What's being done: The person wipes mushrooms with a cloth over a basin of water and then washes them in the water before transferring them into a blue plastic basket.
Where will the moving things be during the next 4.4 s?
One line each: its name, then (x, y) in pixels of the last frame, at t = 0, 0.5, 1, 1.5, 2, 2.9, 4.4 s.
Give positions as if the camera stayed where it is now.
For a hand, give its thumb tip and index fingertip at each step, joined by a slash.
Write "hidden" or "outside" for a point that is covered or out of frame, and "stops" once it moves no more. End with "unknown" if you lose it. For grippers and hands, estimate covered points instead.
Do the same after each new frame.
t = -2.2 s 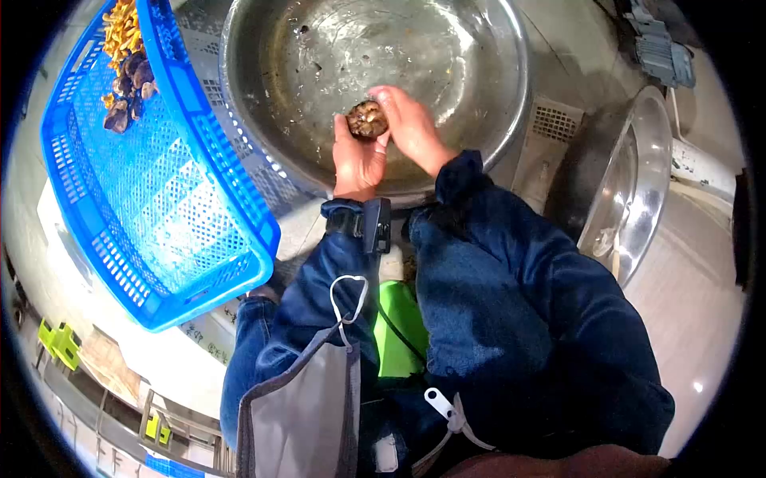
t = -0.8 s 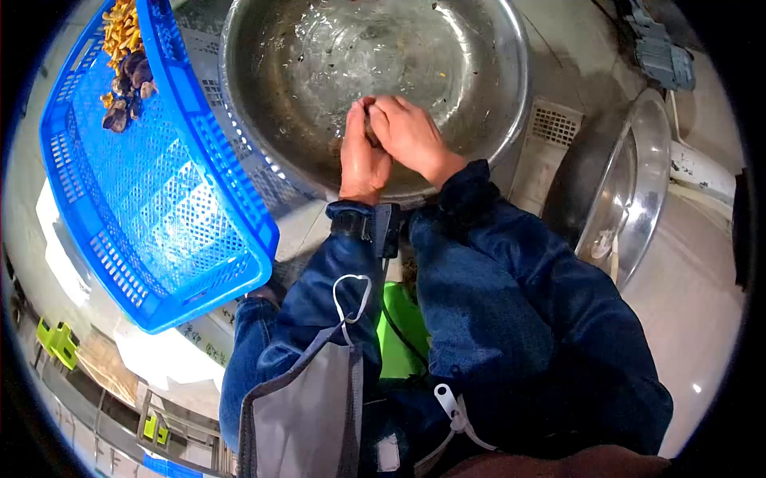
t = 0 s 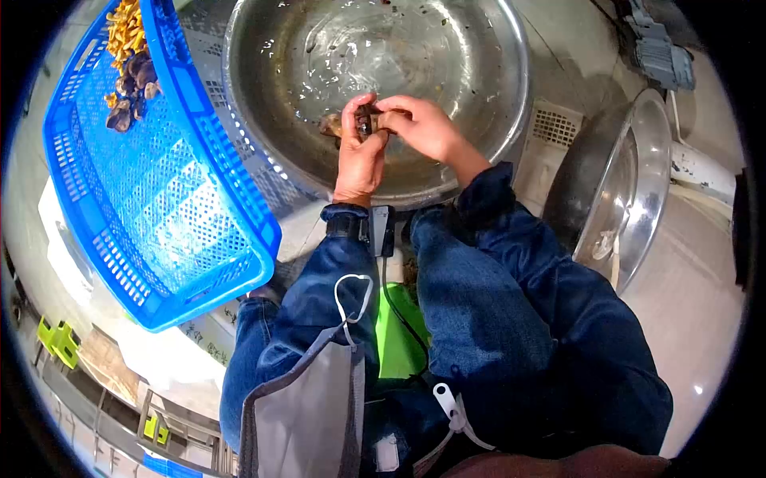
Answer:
brown mushroom with round cap: (370, 122) (378, 147) (372, 118) (366, 125) (372, 122) (370, 131) (341, 127)
left hand: (382, 131)/(362, 95) (359, 120)/(362, 121) (379, 106)/(381, 98) (331, 115)/(362, 104) (350, 112)/(367, 102) (343, 117)/(371, 113) (345, 129)/(330, 114)
right hand: (390, 115)/(380, 110) (372, 122)/(377, 120) (388, 101)/(391, 105) (412, 101)/(403, 99) (380, 126)/(382, 115) (388, 132)/(383, 123) (380, 92)/(374, 95)

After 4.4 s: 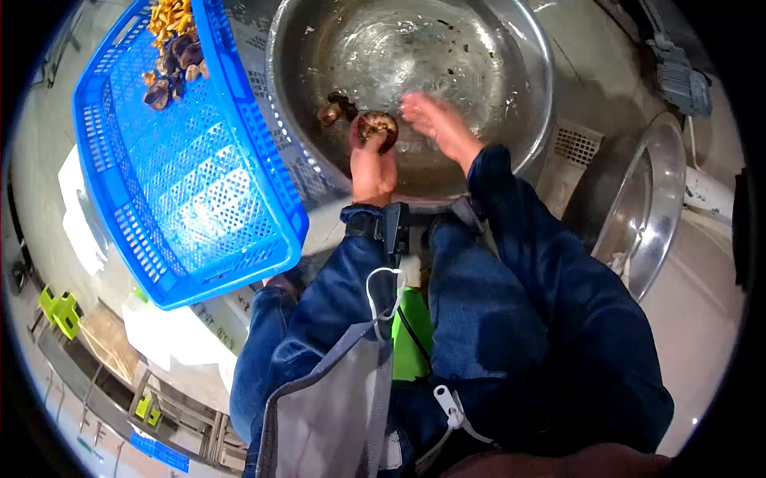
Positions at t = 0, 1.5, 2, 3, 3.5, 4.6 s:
brown mushroom with round cap: (375, 129) (169, 86) stops
dark-capped mushroom with pale stem: (336, 110) (397, 126) (399, 127) (404, 131) (397, 121) (403, 124)
left hand: (379, 131)/(366, 116) (175, 79)/(154, 81) (416, 129)/(395, 114) (383, 128)/(397, 121) (386, 129)/(387, 115) (392, 129)/(390, 117)
right hand: (415, 99)/(408, 101) (408, 109)/(401, 118) (413, 109)/(405, 112) (422, 102)/(417, 101) (405, 132)/(405, 129) (413, 126)/(413, 116)

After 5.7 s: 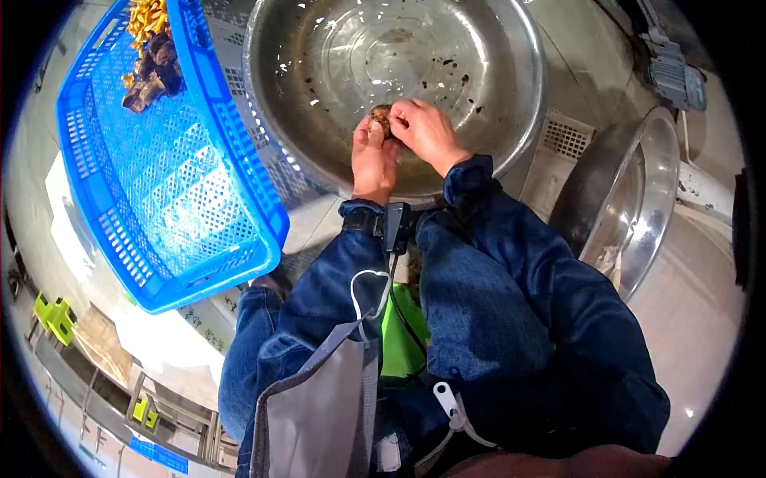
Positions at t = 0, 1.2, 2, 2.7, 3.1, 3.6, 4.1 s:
left hand: (372, 123)/(373, 114) (378, 121)/(373, 118) (365, 122)/(373, 113) (364, 120)/(370, 109) (356, 123)/(370, 113) (364, 125)/(387, 120) (379, 120)/(381, 108)

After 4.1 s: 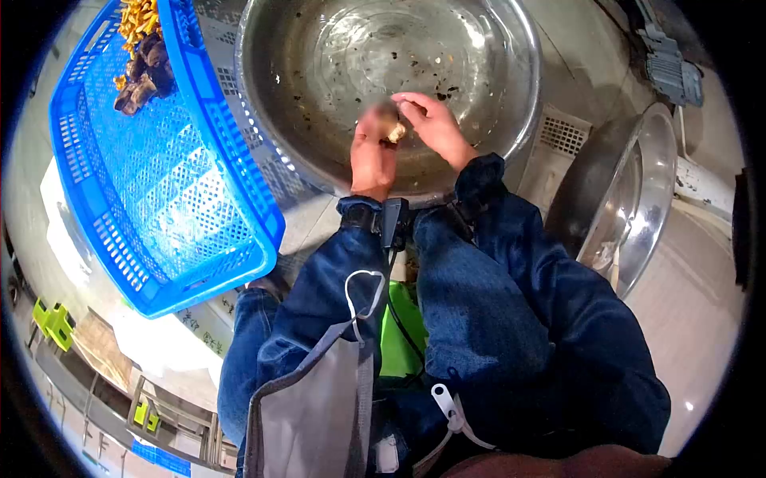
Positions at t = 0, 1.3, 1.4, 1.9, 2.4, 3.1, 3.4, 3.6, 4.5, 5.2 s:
dark-capped mushroom with pale stem: (387, 124) (397, 131) (395, 138) (399, 135) (394, 130) (392, 126) (390, 126) (391, 128) (386, 116) (403, 128)
left hand: (375, 118)/(376, 105) (393, 126)/(391, 114) (397, 130)/(394, 119) (410, 133)/(402, 113) (413, 135)/(403, 111) (405, 132)/(393, 112) (404, 134)/(392, 115) (399, 136)/(384, 115) (390, 118)/(387, 102) (390, 121)/(397, 109)
right hand: (402, 107)/(396, 100) (396, 117)/(396, 115) (391, 122)/(395, 122) (404, 123)/(400, 115) (404, 125)/(399, 111) (405, 129)/(407, 123) (404, 129)/(406, 123) (401, 128)/(402, 123) (404, 129)/(395, 113) (410, 114)/(405, 108)

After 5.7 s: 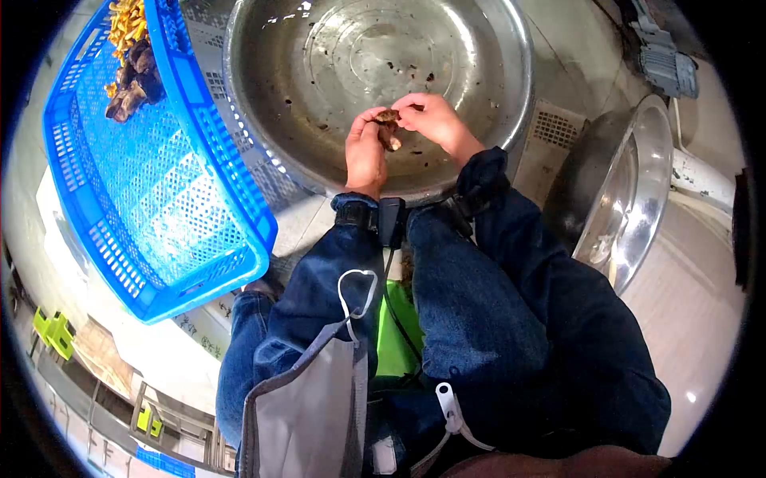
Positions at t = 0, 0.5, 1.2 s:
dark-capped mushroom with pale stem: (388, 127) (376, 126) (367, 133)
left hand: (377, 119)/(385, 111) (364, 122)/(373, 116) (369, 126)/(371, 123)

